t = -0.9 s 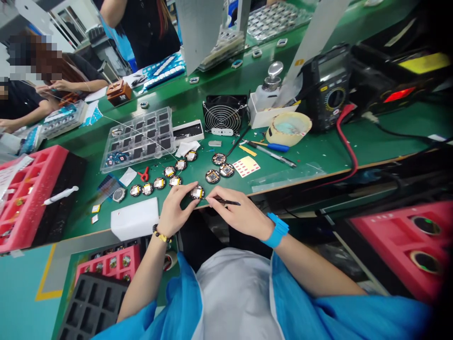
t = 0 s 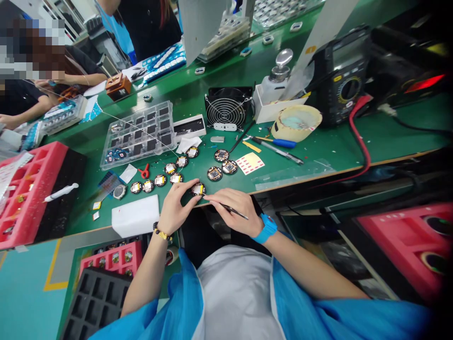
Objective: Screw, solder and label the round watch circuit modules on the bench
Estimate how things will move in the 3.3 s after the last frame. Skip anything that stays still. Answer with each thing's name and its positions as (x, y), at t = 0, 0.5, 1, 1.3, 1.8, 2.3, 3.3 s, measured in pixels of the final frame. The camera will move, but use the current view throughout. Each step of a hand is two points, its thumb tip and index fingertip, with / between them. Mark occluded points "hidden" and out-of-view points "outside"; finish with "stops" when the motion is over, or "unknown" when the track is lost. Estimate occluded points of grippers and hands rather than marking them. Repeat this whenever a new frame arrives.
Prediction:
black metal tweezers: (231, 209) (226, 208) (218, 203) (216, 204) stops
small silver and yellow battery: (198, 189) (198, 187) (195, 185) (192, 185) (187, 183) (135, 170) hidden
left hand: (199, 196)/(199, 180) (201, 196)/(202, 183) (194, 187)/(196, 183) (191, 187)/(192, 185) (185, 183)/(182, 183) (132, 169)/(133, 170) (103, 148)/(102, 145)
right hand: (214, 201)/(202, 201) (212, 200)/(201, 194) (207, 200)/(203, 197) stops

